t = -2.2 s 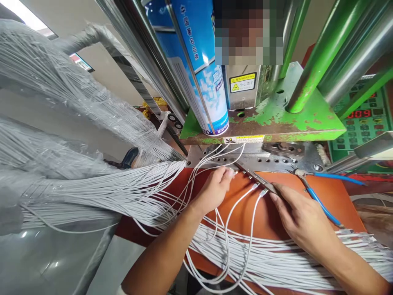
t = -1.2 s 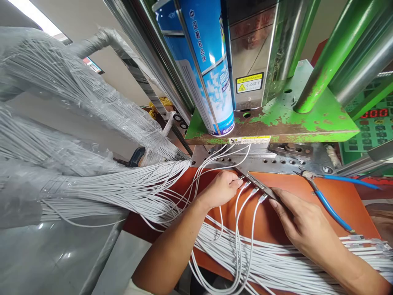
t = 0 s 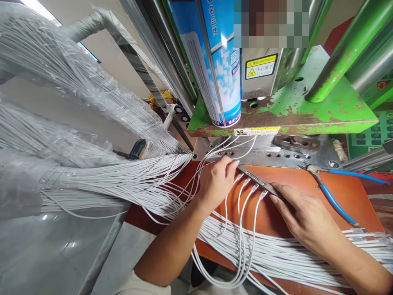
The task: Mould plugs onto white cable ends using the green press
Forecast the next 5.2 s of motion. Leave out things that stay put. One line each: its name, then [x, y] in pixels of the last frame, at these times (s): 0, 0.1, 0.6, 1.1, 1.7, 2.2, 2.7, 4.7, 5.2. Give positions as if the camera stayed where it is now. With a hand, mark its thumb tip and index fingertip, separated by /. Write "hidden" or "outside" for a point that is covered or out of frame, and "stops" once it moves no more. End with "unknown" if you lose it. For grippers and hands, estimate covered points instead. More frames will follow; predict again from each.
metal jig bar: [259, 181] [257, 179] [254, 178] [252, 179] [252, 179] [260, 186] [260, 186] [260, 186] [251, 178]
bunch of four white cables: [212, 152] [212, 152] [212, 152] [212, 152] [212, 152] [233, 141] [238, 139] [170, 168] hidden
left hand: [242, 167]/[237, 177] [266, 196]/[252, 200] [258, 200]/[256, 207] [263, 200]/[254, 200] [260, 201]/[255, 199] [246, 151]/[234, 133] [246, 148]/[242, 147] [160, 158]/[174, 153] [272, 247]/[262, 216]

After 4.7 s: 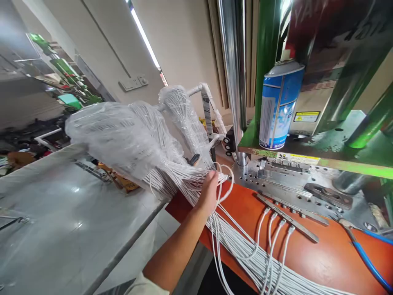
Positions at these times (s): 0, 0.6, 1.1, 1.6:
metal jig bar: [287, 217] [282, 210] hidden hidden
bunch of four white cables: [271, 242] [273, 236] [286, 188] [285, 186]
left hand: [219, 169]/[224, 169] [298, 277]/[289, 246] [304, 192]/[294, 196] [289, 177]/[294, 170]

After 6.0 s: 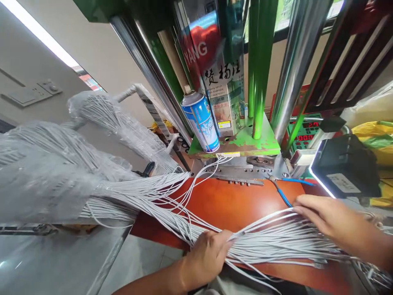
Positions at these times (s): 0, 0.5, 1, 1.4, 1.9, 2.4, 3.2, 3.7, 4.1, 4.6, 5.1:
bunch of four white cables: [261, 221] [258, 278] [248, 259] [232, 211] [232, 212] [232, 217] [237, 215] [233, 216] [234, 217] [233, 215] [231, 218]
left hand: [232, 246]/[235, 248] [225, 229]/[243, 237] [264, 254]/[269, 274] [248, 190]/[246, 199] [245, 193]/[242, 203] [246, 195]/[243, 205] [241, 185]/[240, 196] [235, 188]/[234, 197] [233, 183]/[232, 192] [232, 186]/[229, 194] [230, 185]/[227, 194]

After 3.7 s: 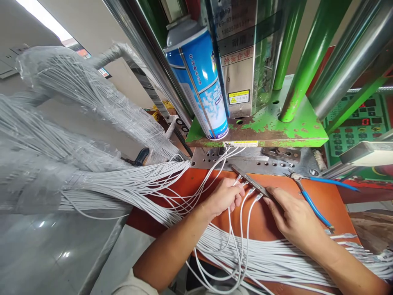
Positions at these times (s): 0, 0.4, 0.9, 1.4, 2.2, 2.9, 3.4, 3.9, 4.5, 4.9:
metal jig bar: [252, 181] [251, 183] [251, 183] [253, 187] [247, 185] [245, 187] [249, 194] stops
bunch of four white cables: [216, 164] [216, 164] [216, 164] [216, 164] [216, 164] [218, 159] [234, 152] [230, 152] [243, 219] [249, 237]
left hand: [244, 185]/[243, 196] [242, 180]/[239, 190] [241, 183]/[236, 192] [238, 181]/[234, 192] [250, 201]/[243, 203] [224, 162]/[220, 156] [247, 146]/[243, 152] [240, 143]/[241, 151] [246, 228]/[246, 242] [250, 263]/[246, 268]
right hand: [267, 201]/[264, 197] [267, 200]/[264, 195] [267, 201]/[263, 196] [266, 205]/[264, 206] [263, 203]/[261, 200] [269, 197]/[263, 187] [250, 123]/[252, 126] [254, 124]/[258, 119] [276, 171]/[277, 178] [270, 191]/[258, 204]

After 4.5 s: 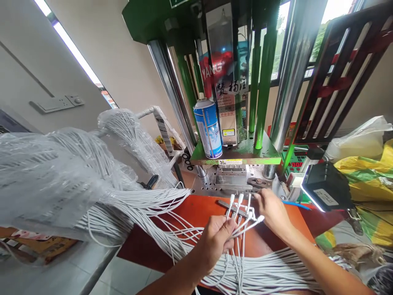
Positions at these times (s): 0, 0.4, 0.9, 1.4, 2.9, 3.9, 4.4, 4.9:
metal jig bar: [236, 210] [236, 210] [236, 210] [242, 212] hidden [234, 171] hidden hidden
bunch of four white cables: [235, 223] [240, 234] [232, 233] [190, 197] hidden hidden hidden hidden
bunch of four white cables: [236, 250] [236, 250] [236, 250] [236, 250] [233, 201] [234, 195] stops
left hand: [236, 219]/[238, 238] [239, 235]/[239, 255] [236, 232]/[242, 250] [178, 185]/[180, 184] [231, 181]/[233, 171] [173, 263]/[181, 244] [168, 259]/[181, 238] [177, 265]/[186, 242]
right hand: [256, 194]/[258, 199] [250, 202]/[245, 217] unknown

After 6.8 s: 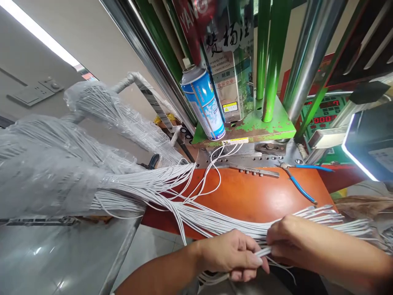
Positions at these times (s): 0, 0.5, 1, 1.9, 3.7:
bunch of four white cables: [261, 253] [249, 216] [242, 204] [238, 208] [236, 200]
left hand: [258, 261]/[260, 267] [271, 190]/[270, 202] [260, 183]/[256, 193] [258, 184]/[256, 191] [244, 174]/[242, 182]

